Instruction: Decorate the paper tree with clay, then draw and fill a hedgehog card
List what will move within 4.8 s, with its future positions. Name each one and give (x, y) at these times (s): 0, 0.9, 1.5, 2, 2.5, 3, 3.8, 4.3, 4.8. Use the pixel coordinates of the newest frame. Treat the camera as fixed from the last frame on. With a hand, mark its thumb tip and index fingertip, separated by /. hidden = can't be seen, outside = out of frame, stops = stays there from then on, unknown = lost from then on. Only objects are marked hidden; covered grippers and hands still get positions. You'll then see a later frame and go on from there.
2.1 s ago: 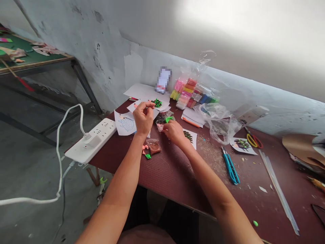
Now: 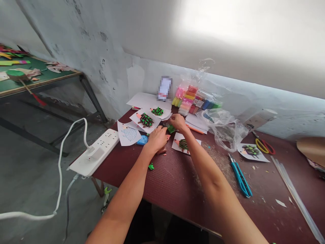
orange clay in clear plastic packet: hidden hidden (177, 116) (178, 133) (177, 137) (176, 138) (178, 139) stops
left hand: (165, 134)/(167, 131) (165, 135)/(166, 133) (168, 128)/(170, 126) (181, 132)/(176, 133) (182, 141)/(180, 137) (182, 139)/(177, 139) (183, 139)/(178, 135) (180, 136)/(179, 137) (181, 139)/(179, 138)
right hand: (171, 120)/(169, 119) (165, 119)/(167, 119) (179, 117)/(180, 119) (179, 139)/(181, 140) (186, 138)/(186, 142) (183, 140)/(184, 142) (184, 138)/(182, 141) (187, 138)/(182, 143) (183, 140)/(181, 145)

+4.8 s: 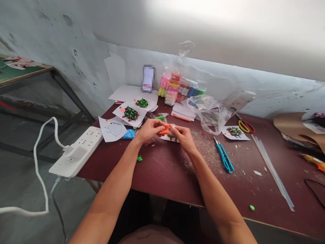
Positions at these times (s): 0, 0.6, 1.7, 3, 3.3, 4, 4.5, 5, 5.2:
orange clay in clear plastic packet: (165, 129) (165, 131) (157, 127) (155, 130) (159, 133) (161, 134) (161, 136) hidden hidden
left hand: (168, 127)/(166, 127) (168, 128)/(166, 131) (162, 119)/(165, 119) (167, 120)/(162, 121) (172, 124)/(167, 122) (174, 125)/(168, 133) (175, 126)/(168, 135) (160, 130)/(163, 131) (161, 130)/(163, 131)
right hand: (169, 128)/(168, 133) (167, 131)/(167, 132) (183, 120)/(180, 122) (180, 121)/(178, 122) (168, 128)/(167, 127) (171, 127)/(167, 127) (170, 128)/(170, 128) (177, 127)/(175, 128) (176, 128)/(174, 128)

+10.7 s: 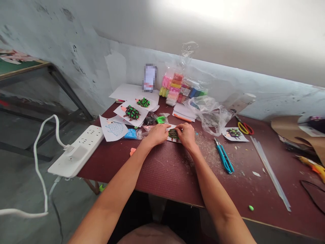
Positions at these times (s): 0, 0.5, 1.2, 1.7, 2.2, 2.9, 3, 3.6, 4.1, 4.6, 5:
left hand: (167, 131)/(171, 126) (168, 131)/(172, 129) (168, 131)/(172, 129) (167, 131)/(172, 130) (167, 119)/(171, 122) (171, 120)/(167, 125) (172, 120)/(167, 125) (168, 122)/(167, 129) (168, 122)/(168, 129) (172, 119)/(167, 128) (178, 123)/(170, 134)
right hand: (177, 128)/(175, 129) (177, 128)/(175, 129) (176, 128)/(174, 128) (177, 128)/(174, 128) (170, 128)/(170, 133) (176, 125)/(176, 130) (174, 127)/(173, 130) (168, 130)/(166, 129) (168, 131)/(166, 130) (174, 126)/(173, 129) (173, 127)/(172, 128)

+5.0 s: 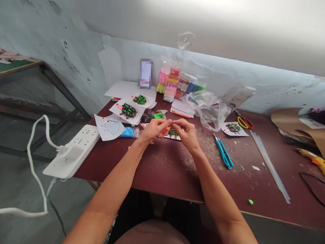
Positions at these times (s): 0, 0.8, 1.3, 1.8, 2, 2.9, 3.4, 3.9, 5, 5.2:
left hand: (175, 120)/(168, 131) (175, 119)/(167, 128) (174, 119)/(168, 128) (171, 119)/(171, 124) (169, 118)/(169, 123) stops
right hand: (171, 123)/(170, 125) (170, 125)/(165, 122) (170, 125)/(170, 123) (180, 124)/(180, 125) (179, 127)/(178, 127) (178, 127)/(175, 127) stops

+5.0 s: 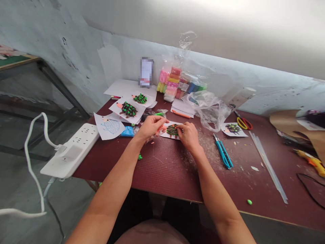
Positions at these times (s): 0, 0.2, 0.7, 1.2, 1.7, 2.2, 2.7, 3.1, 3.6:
left hand: (168, 118)/(169, 123) (169, 118)/(169, 123) (167, 118)/(169, 123) (168, 118)/(169, 123) (165, 121)/(169, 120) (167, 120)/(171, 119) (166, 119)/(169, 113) (169, 119)/(172, 112) (171, 120)/(170, 120)
right hand: (178, 128)/(176, 128) (178, 128)/(175, 128) (177, 128)/(175, 128) (179, 127)/(176, 128) (168, 128)/(166, 128) (166, 129)/(163, 126) (164, 130)/(161, 128) (167, 128)/(165, 130) (176, 123)/(174, 125)

